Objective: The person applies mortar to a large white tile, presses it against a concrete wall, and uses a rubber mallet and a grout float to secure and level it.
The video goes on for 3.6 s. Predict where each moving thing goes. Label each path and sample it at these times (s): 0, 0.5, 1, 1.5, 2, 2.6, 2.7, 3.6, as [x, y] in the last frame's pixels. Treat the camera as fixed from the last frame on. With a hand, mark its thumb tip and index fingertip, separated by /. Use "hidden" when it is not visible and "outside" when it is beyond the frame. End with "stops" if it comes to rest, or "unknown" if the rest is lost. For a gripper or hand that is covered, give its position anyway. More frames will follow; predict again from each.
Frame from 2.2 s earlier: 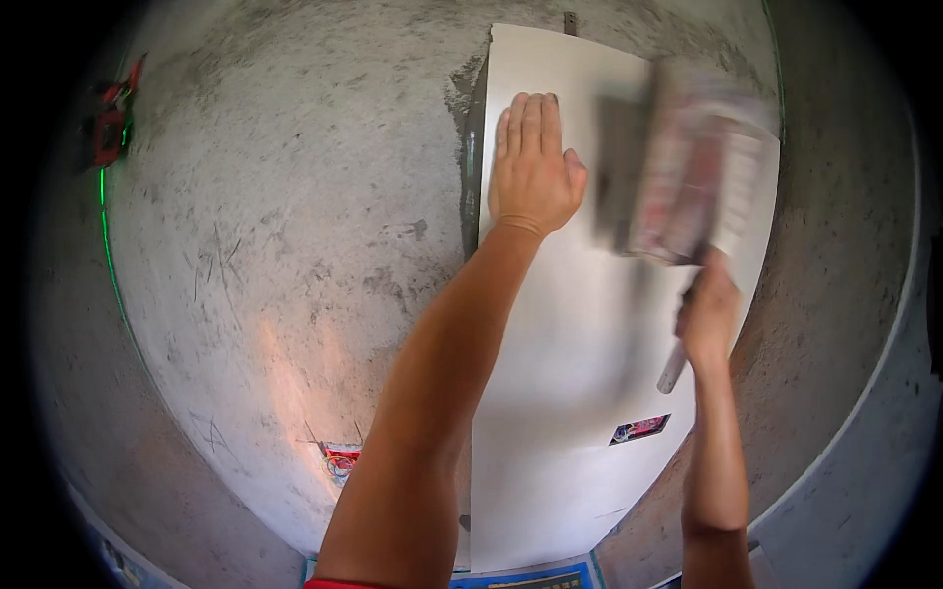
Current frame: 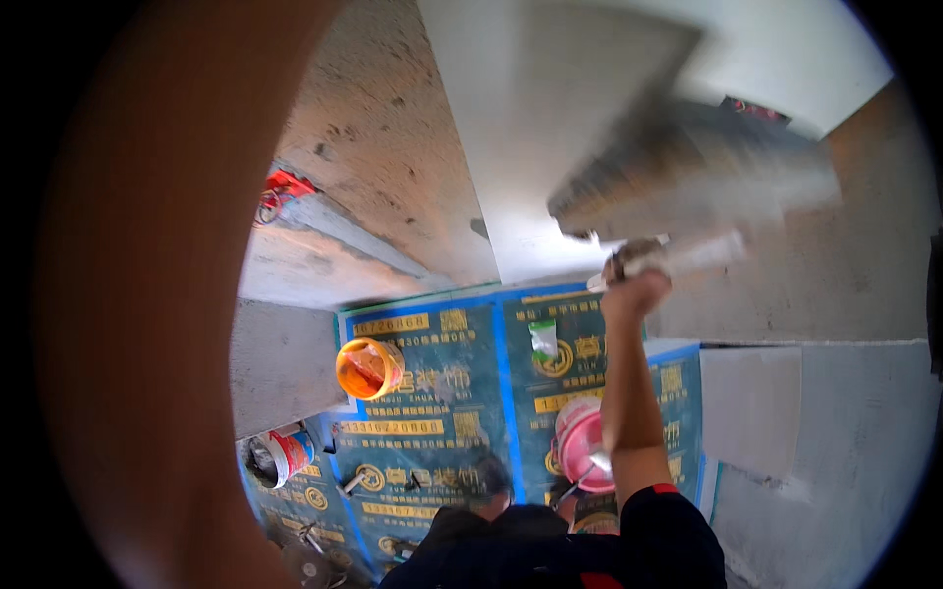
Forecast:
rectangular rubber float with metal handle: [693, 184] [695, 233] [596, 96] [543, 110] [680, 178] [723, 130] [720, 133] [726, 124]
right hand: [667, 250]/[624, 239] [634, 242]/[604, 243] [596, 193]/[579, 207] [550, 199]/[553, 194] [675, 252]/[649, 257] [727, 200]/[698, 216] [729, 205]/[700, 220] [730, 195]/[710, 206]

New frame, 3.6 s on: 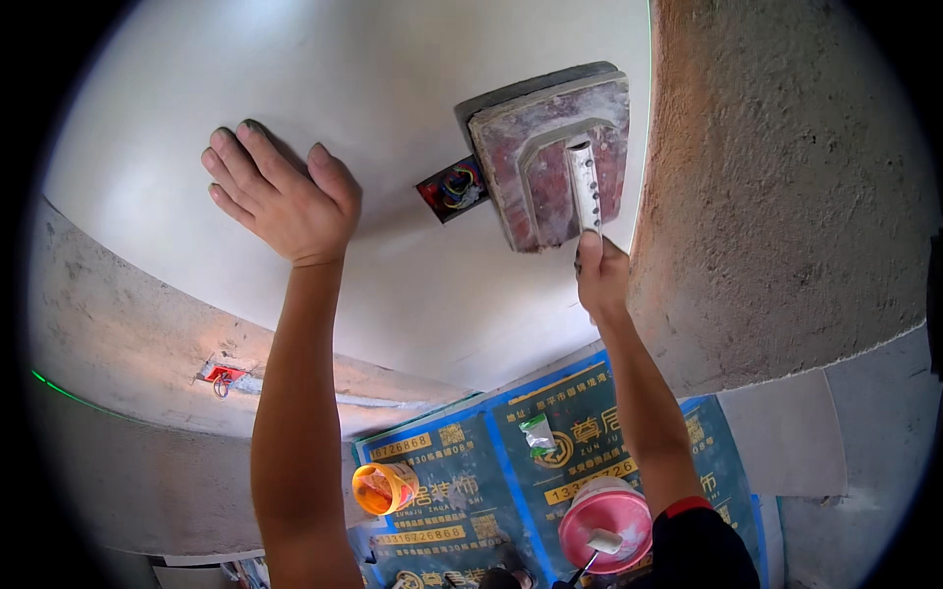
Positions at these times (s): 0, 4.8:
rectangular rubber float with metal handle: [553, 159] [512, 380]
left hand: [325, 141]/[250, 117] [219, 129]/[201, 88]
right hand: [590, 241]/[583, 261] [532, 461]/[528, 466]

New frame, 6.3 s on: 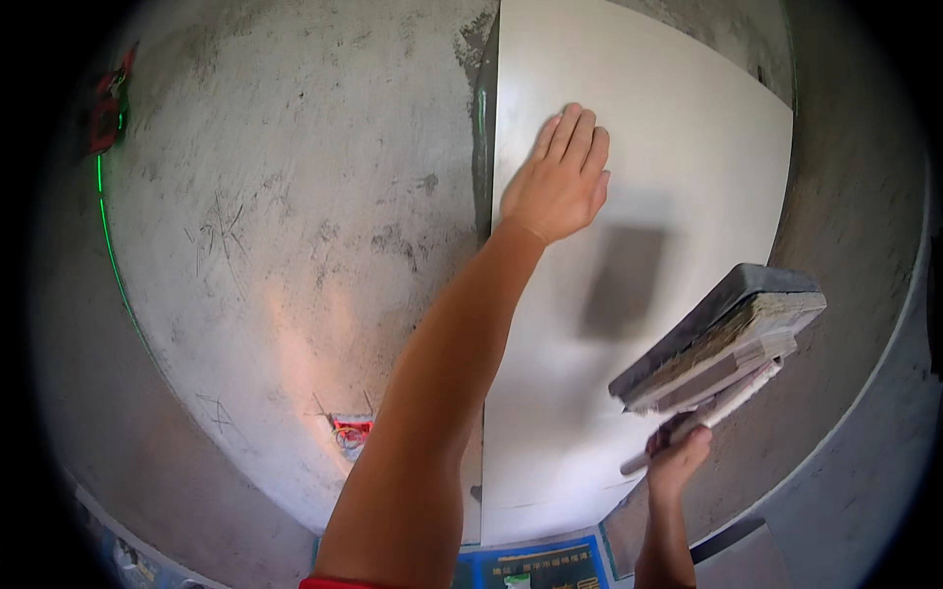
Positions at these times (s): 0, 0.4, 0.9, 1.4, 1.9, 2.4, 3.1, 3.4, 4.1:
rectangular rubber float with metal handle: [719, 342] [732, 211] [759, 105] [715, 99] [678, 261] [634, 499] outside outside outside
right hand: [704, 421]/[672, 432] [748, 302]/[712, 333] [775, 194]/[739, 237] [750, 165]/[721, 215] [718, 307]/[710, 363] outside outside outside unknown

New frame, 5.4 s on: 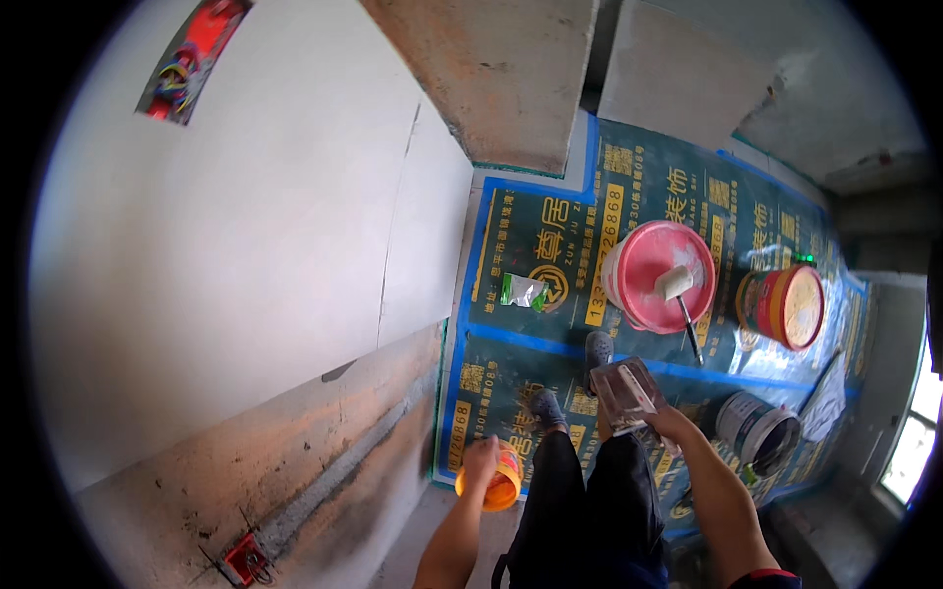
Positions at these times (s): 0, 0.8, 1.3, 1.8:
rectangular rubber float with metal handle: [626, 393] [604, 345] [594, 365] [594, 365]
left hand: [485, 439]/[488, 456] [510, 518]/[509, 503] [516, 507]/[515, 508] [516, 467]/[505, 466]
right hand: [637, 414]/[643, 413] [637, 381]/[641, 380] [686, 388]/[688, 388] [645, 409]/[651, 411]

